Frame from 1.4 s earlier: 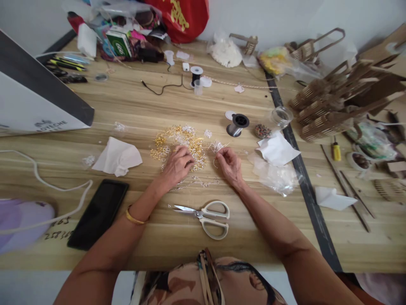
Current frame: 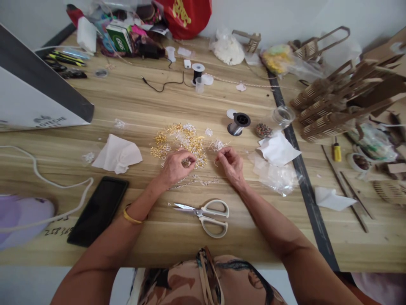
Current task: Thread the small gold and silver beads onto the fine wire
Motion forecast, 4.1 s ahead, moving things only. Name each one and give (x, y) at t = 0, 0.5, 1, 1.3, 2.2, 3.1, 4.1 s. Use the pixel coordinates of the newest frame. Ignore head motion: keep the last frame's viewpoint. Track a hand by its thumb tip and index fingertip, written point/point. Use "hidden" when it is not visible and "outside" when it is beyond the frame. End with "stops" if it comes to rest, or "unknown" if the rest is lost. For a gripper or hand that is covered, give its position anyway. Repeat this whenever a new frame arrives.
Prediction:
fine beading wire: (216, 157) (207, 163) (204, 162) stops
left hand: (194, 161)/(196, 163) (198, 164)/(198, 164) (201, 166)/(200, 163) (201, 167)/(200, 165) (201, 165)/(201, 162) (200, 165)/(204, 163) (200, 166)/(204, 165)
right hand: (219, 154)/(219, 157) (209, 164)/(209, 166) (207, 166)/(207, 167) (207, 166)/(206, 168) stops

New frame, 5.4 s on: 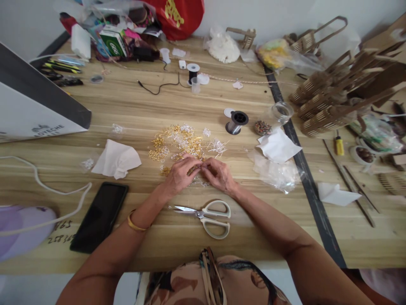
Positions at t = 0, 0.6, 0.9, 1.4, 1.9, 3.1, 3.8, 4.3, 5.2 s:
fine beading wire: (201, 165) (201, 164) (201, 165) (205, 162) (207, 162) (200, 167) (201, 167) (200, 167) (213, 157)
right hand: (203, 169)/(203, 170) (203, 169)/(201, 169) (204, 168)/(201, 169) (209, 165)/(207, 161) (215, 162)/(211, 159) (202, 172)/(199, 168) (203, 175)/(205, 168) (203, 171)/(200, 169) (218, 154)/(218, 156)

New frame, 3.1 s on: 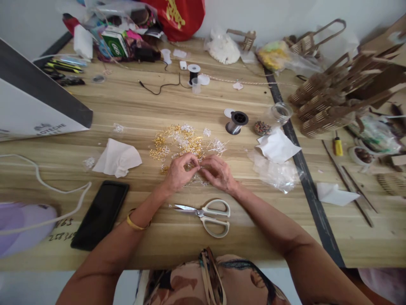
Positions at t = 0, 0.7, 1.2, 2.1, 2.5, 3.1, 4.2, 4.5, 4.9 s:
fine beading wire: (200, 166) (201, 166) (201, 167) (213, 156) (213, 156) (205, 162) (200, 163) (198, 160) (196, 161)
left hand: (199, 167)/(198, 166) (200, 165)/(198, 166) (199, 166)/(198, 168) (200, 166)/(203, 166) (190, 157)/(192, 158) (189, 159)/(190, 159) (191, 156)/(191, 156) (196, 161)/(198, 165) (195, 160)/(194, 165)
right hand: (203, 171)/(200, 167) (204, 174)/(205, 167) (204, 170)/(201, 168) (218, 154)/(218, 155) (217, 153)/(217, 156) (208, 165)/(207, 166) (203, 165)/(203, 166) (201, 162)/(200, 164) (198, 164)/(196, 164)

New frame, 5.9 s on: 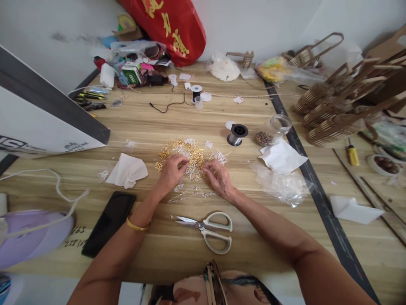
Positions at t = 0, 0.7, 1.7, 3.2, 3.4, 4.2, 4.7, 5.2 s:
left hand: (188, 164)/(189, 164) (190, 165)/(190, 168) (190, 163)/(187, 163) (196, 152)/(197, 153) (201, 147)/(202, 150) (201, 149)/(201, 152) (201, 148)/(202, 151) (199, 153)/(200, 156)

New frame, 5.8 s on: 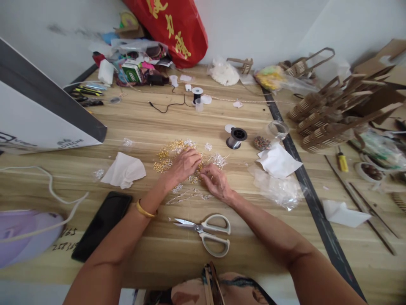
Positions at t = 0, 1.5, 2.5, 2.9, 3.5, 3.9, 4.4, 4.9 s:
left hand: (201, 160)/(202, 163) (179, 153)/(180, 156) (181, 152)/(182, 155) (181, 151)/(184, 152) (180, 149)/(182, 149) (180, 148)/(182, 149) (184, 146)/(183, 148) (184, 147)/(183, 148)

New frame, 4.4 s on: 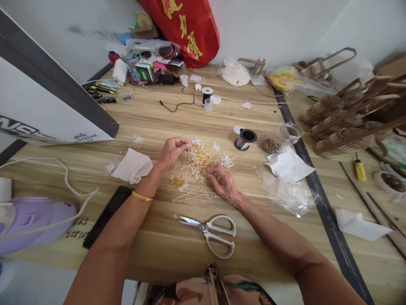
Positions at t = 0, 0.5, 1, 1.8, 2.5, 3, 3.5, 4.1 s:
silver tube bead: (190, 149) (190, 150) (189, 149) (199, 163) (206, 175) stops
left hand: (193, 145)/(191, 147) (193, 146)/(191, 147) (191, 145)/(189, 145) (202, 161)/(199, 161) (208, 175)/(207, 174) stops

